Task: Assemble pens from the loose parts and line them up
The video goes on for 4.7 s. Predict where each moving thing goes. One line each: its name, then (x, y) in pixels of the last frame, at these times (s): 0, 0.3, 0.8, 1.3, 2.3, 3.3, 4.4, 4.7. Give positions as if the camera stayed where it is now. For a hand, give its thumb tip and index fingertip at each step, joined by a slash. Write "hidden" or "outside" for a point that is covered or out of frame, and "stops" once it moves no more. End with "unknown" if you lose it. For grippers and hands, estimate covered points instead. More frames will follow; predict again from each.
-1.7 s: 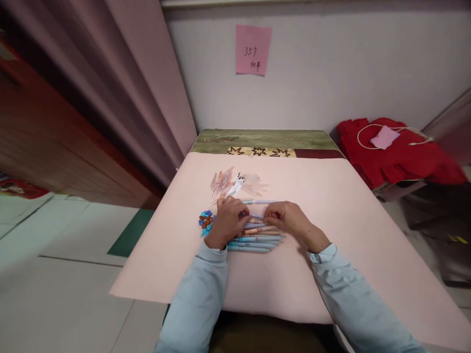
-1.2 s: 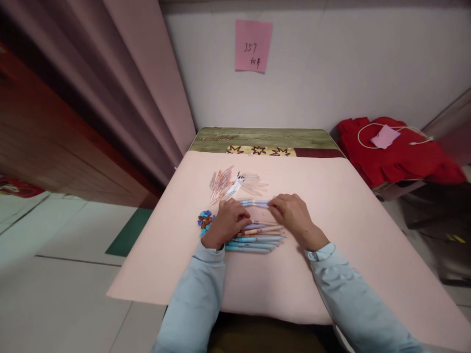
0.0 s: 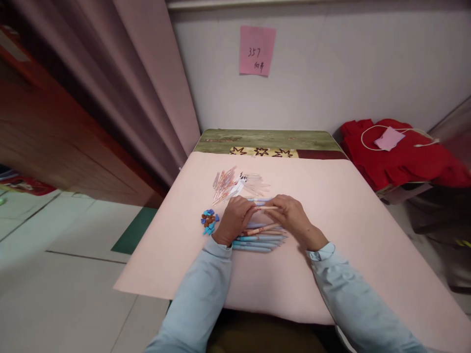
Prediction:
peach pen: (261, 229) (261, 229) (261, 229) (261, 229) (260, 229) (268, 209) (268, 210) (264, 211)
left hand: (258, 210)/(257, 210) (258, 210)/(258, 211) (258, 210)/(258, 213) (257, 210)/(257, 213) (248, 203)/(250, 207) (259, 210)/(259, 213) stops
right hand: (265, 210)/(266, 209) (264, 209)/(265, 217) (268, 206)/(270, 210) (269, 207)/(273, 216) (273, 225)/(273, 225) (267, 213)/(267, 207) (268, 213)/(274, 213) (268, 208)/(272, 215)

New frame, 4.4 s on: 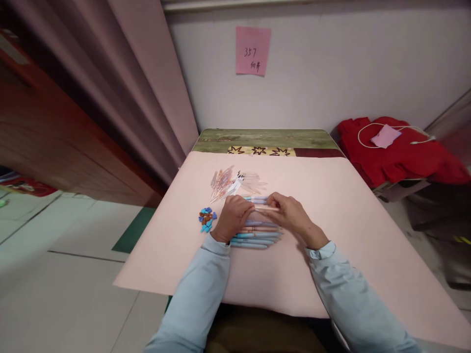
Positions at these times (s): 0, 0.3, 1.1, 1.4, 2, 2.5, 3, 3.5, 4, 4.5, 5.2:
lavender-blue pen: (258, 224) (258, 224) (258, 224) (251, 223) (258, 206) (262, 207) (263, 207) (263, 208) (260, 202) (260, 199) hidden
peach pen: (259, 228) (259, 228) (259, 228) (259, 228) (259, 228) (259, 228) (259, 228) (259, 228) (259, 228) (253, 227) (260, 209)
left hand: (255, 209)/(255, 211) (255, 210)/(254, 213) (241, 202)/(242, 205) (249, 205)/(248, 209) (254, 208)/(256, 208) (255, 209)/(254, 211) (254, 208)/(254, 209) (251, 208)/(251, 209) (251, 209)/(250, 205) (243, 201)/(244, 204) (257, 212)/(258, 211)
right hand: (264, 210)/(270, 210) (264, 206)/(269, 213) (267, 222)/(266, 223) (269, 224)/(268, 224) (267, 206)/(264, 209) (264, 209)/(265, 210) (263, 210)/(266, 202) (269, 210)/(272, 209) (271, 203)/(272, 201) (267, 227)/(268, 229) (266, 210)/(265, 213)

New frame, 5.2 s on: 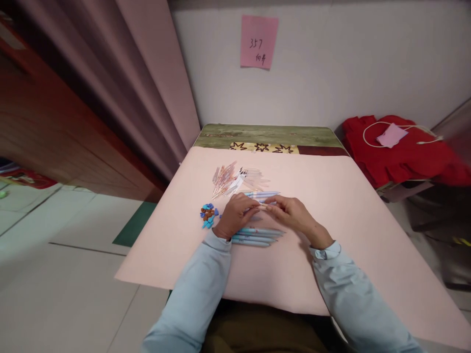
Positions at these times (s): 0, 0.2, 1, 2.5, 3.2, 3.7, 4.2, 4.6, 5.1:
light blue pen: (260, 230) (260, 230) (260, 230) (260, 230) (260, 230) (256, 229) (264, 205) stops
left hand: (260, 209)/(260, 208) (260, 208)/(261, 209) (259, 206)/(259, 207) (256, 207)/(258, 207) (252, 204)/(256, 201) (235, 193)/(241, 192) (261, 210)/(263, 204) (261, 209)/(261, 207) (259, 207)/(260, 207)
right hand: (268, 207)/(267, 210) (267, 207)/(269, 217) (265, 208)/(267, 208) (267, 209)/(270, 209) (271, 211)/(275, 209) (270, 230)/(272, 231) (269, 207)/(269, 207) (266, 207)/(268, 216) (264, 206)/(266, 211)

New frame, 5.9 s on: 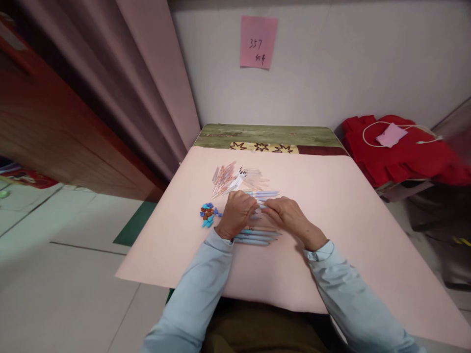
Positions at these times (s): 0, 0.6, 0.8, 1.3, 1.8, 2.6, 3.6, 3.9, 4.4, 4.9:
light blue pen: (261, 206) (262, 204) (267, 203) (264, 205) (261, 205) (268, 207) (282, 205) (285, 205) (297, 193) (264, 205)
left hand: (259, 205)/(255, 210) (258, 205)/(260, 203) (257, 204)/(257, 203) (256, 205)/(258, 204) (258, 207)/(260, 203) (246, 206)/(253, 204) (250, 205)/(254, 202) (250, 203)/(252, 200) stops
right hand: (263, 209)/(268, 214) (268, 203)/(268, 211) (264, 206)/(268, 205) (265, 207)/(270, 208) (264, 206)/(264, 208) (271, 209)/(273, 210) (285, 205)/(294, 212) (287, 203)/(297, 211) (299, 191)/(300, 201) (267, 211)/(271, 211)

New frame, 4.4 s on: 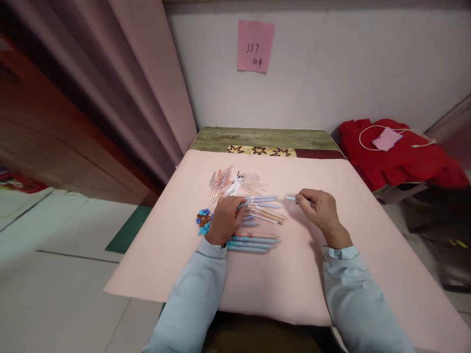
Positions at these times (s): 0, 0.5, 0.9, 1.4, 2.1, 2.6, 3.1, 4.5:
light blue pen: (296, 199) (262, 211) hidden hidden hidden hidden hidden hidden
peach pen: (257, 235) (257, 235) (257, 235) (257, 231) (257, 226) stops
left hand: (246, 207)/(248, 204) (247, 209)/(248, 207) (241, 202)/(243, 202) (249, 234)/(253, 228) (253, 229)/(253, 228) (256, 230)/(252, 230) (253, 228)/(249, 232) (254, 228)/(253, 228)
right hand: (298, 197)/(299, 207) (265, 217)/(270, 217) (264, 227)/(268, 229) (267, 230)/(267, 231) (261, 225)/(261, 231) (263, 230)/(258, 229) (263, 230)/(260, 226) (259, 229)/(263, 224)

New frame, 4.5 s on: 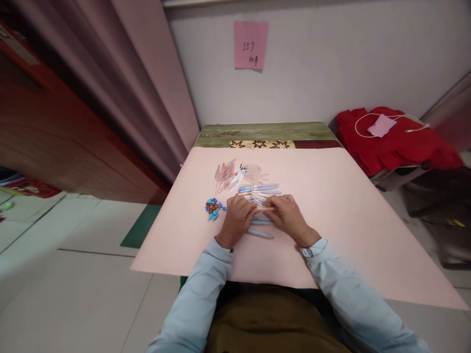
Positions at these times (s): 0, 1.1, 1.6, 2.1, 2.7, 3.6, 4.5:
peach pen: (263, 208) (270, 201) (271, 199) (270, 199) (272, 198) (265, 200) (270, 198)
left hand: (257, 210)/(256, 211) (251, 209)/(256, 209) (251, 210)/(255, 211) (250, 209)/(246, 196) (249, 212)/(253, 212) (251, 207)/(256, 202) (239, 203)/(243, 200)
right hand: (262, 211)/(265, 207) (279, 202)/(272, 200) (280, 201)/(275, 198) (278, 202)/(273, 199) (272, 200)/(274, 198) (276, 201)/(274, 198) (267, 223)/(266, 216)

